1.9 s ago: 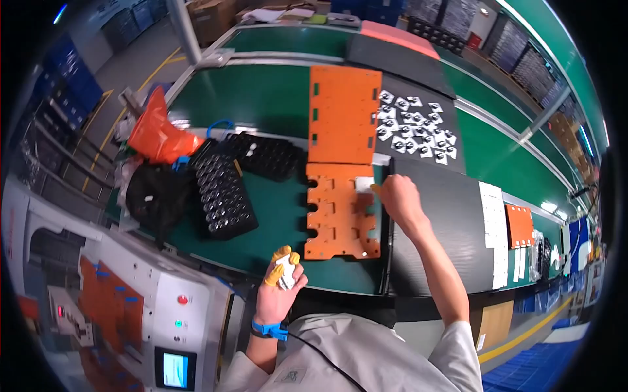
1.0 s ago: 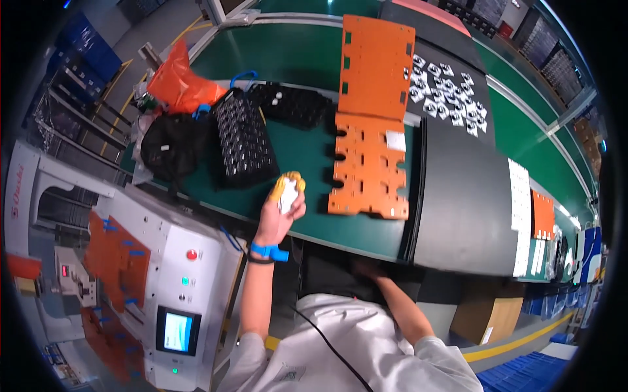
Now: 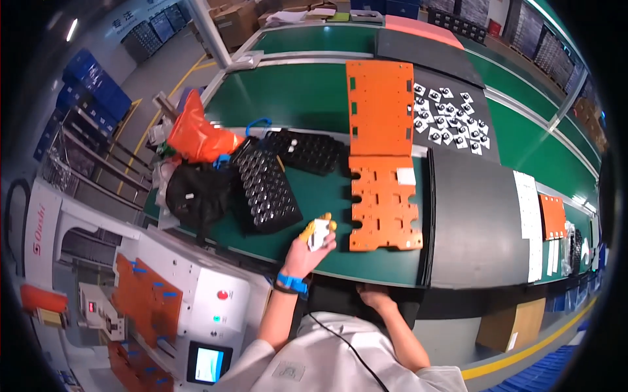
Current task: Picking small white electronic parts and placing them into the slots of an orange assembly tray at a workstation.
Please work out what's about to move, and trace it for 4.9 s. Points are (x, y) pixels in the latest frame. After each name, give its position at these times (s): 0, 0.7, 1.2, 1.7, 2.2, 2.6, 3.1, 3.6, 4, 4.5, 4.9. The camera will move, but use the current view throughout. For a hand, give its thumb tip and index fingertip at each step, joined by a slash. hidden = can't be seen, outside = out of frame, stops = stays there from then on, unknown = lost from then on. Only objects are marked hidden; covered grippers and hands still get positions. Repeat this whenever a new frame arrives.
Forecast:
stack of white square plates: (318, 234) (305, 258) (309, 257) (311, 245) (325, 243) (327, 246) (322, 249) (329, 256) (350, 253) (360, 244) (340, 241)
white square plate: hidden hidden hidden hidden hidden (329, 237) (332, 241) (343, 244) (365, 242) (389, 228) (407, 201)
small round black lens: hidden hidden hidden (306, 198) (333, 222) (334, 229) (340, 234) (350, 243) hidden hidden hidden
left hand: (309, 222)/(327, 217) (291, 244)/(304, 234) (297, 247)/(312, 236) (293, 232)/(319, 224) (312, 231)/(329, 217) (311, 231)/(335, 220) (343, 246)/(336, 220) (354, 258)/(343, 226) (368, 255)/(358, 223) (370, 242)/(369, 219) (351, 233)/(351, 216)
right hand: (358, 285)/(363, 276) (286, 191)/(287, 180) (267, 176)/(275, 167) (309, 205)/(314, 191) (338, 231)/(338, 224) (339, 235)/(340, 231) (347, 242)/(350, 235) (358, 252)/(361, 240) (370, 249)/(374, 244) (399, 223)/(399, 224) (416, 203)/(418, 207)

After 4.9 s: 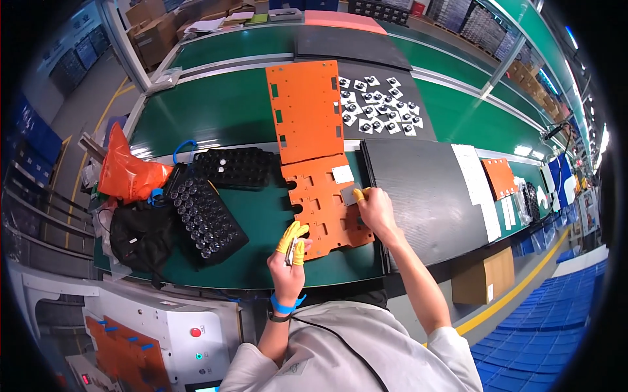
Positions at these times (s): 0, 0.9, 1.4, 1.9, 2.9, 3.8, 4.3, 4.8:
stack of white square plates: (291, 252) (265, 274) (267, 285) (273, 273) (292, 277) (302, 283) stops
white square plate: hidden hidden hidden hidden (297, 271) (306, 279) (308, 284) (310, 278)
small round black lens: hidden hidden hidden (216, 209) (295, 259) (307, 271) (309, 278) hidden
left hand: (300, 242)/(296, 224) (251, 264)/(265, 245) (251, 275)/(265, 263) (253, 265)/(273, 247) (273, 257)/(298, 249) (295, 261)/(310, 267) (294, 261)/(315, 268) (294, 258)/(312, 259)
right hand: (358, 195)/(362, 199) (246, 211)/(250, 199) (197, 195)/(201, 183) (218, 217)/(222, 199) (305, 263)/(298, 250) (320, 277)/(314, 264) (328, 281)/(313, 268) (317, 291)/(303, 262)

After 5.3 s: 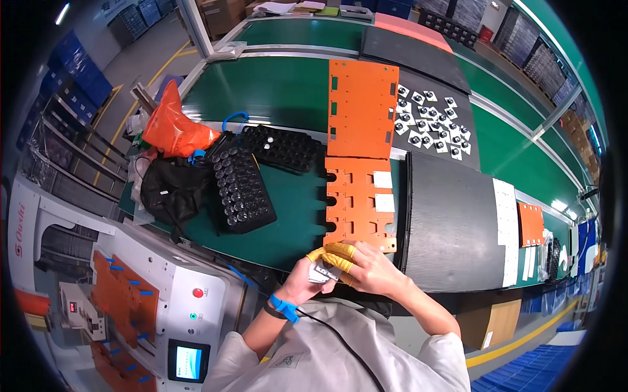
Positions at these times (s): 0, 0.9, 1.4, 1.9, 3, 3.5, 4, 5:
stack of white square plates: (318, 274) (316, 260) (307, 192) hidden hidden (301, 235) (284, 271) (266, 253)
white square plate: (327, 270) (339, 249) (324, 185) (326, 177) (334, 178) (332, 171) stops
left hand: (321, 249)/(337, 258) (341, 254)/(338, 244) (315, 188)/(308, 185) (320, 176)/(313, 178) (327, 180)/(315, 180) (319, 229)/(314, 221) (272, 260)/(293, 249) (266, 262)/(275, 226)
right hand: (343, 277)/(329, 257) (346, 257)/(341, 240) (358, 247)/(367, 212) (366, 254)/(372, 220) (360, 260)/(366, 229) (346, 245)/(348, 221) (245, 159)/(244, 145) (277, 222)/(278, 206)

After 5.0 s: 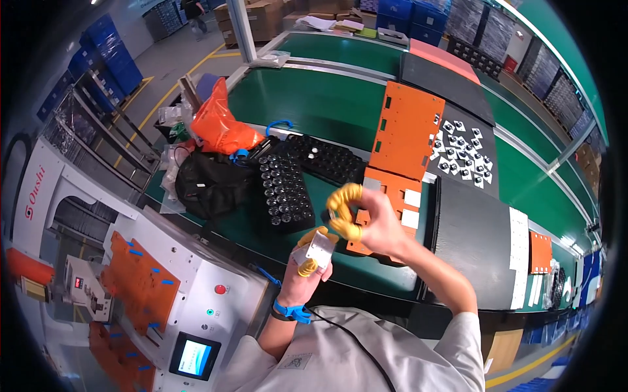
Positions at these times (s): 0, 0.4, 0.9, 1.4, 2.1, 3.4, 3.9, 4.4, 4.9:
stack of white square plates: (312, 254) (320, 269) (327, 277) (334, 272) (332, 260) (327, 259) (311, 268) (314, 269) (296, 267)
white square plate: (321, 249) (345, 256) (349, 260) (352, 257) (355, 255) (411, 244) (407, 240) stops
small round black lens: (327, 216) (351, 243) (352, 248) (354, 246) (357, 246) hidden hidden hidden hidden
small round black lens: hidden hidden hidden hidden hidden hidden hidden (291, 220) (323, 251)
left hand: (313, 261)/(322, 230) (359, 270)/(336, 233) (358, 263)/(340, 241) (360, 255)/(347, 238) (351, 260)/(346, 237) (328, 245)/(349, 242) (312, 259)/(328, 253) (307, 261)/(323, 260) (302, 266)/(315, 245)
right hand: (332, 224)/(334, 210) (358, 251)/(353, 236) (357, 252)/(355, 241) (362, 247)/(357, 239) (363, 254)/(364, 236) (422, 238)/(428, 244) (297, 228)/(302, 214) (293, 226)/(299, 214) (329, 259)/(325, 242)

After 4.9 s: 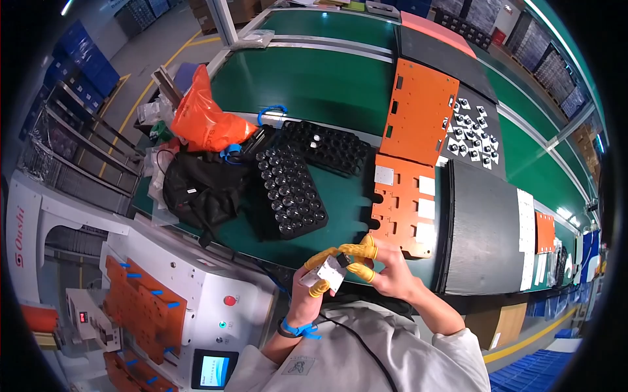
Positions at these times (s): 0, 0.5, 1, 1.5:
stack of white square plates: (314, 278) (317, 287) (328, 285) (333, 278)
white square plate: (332, 272) (343, 275) (352, 269) (356, 266)
small round black lens: (343, 260) (348, 266) (357, 259) (360, 259)
left hand: (322, 279)/(330, 250) (349, 285)/(332, 252) (360, 280)/(341, 249) (361, 274)/(349, 247)
right hand: (351, 268)/(345, 250) (359, 272)/(352, 255) (370, 266)/(363, 252) (374, 269)/(367, 252)

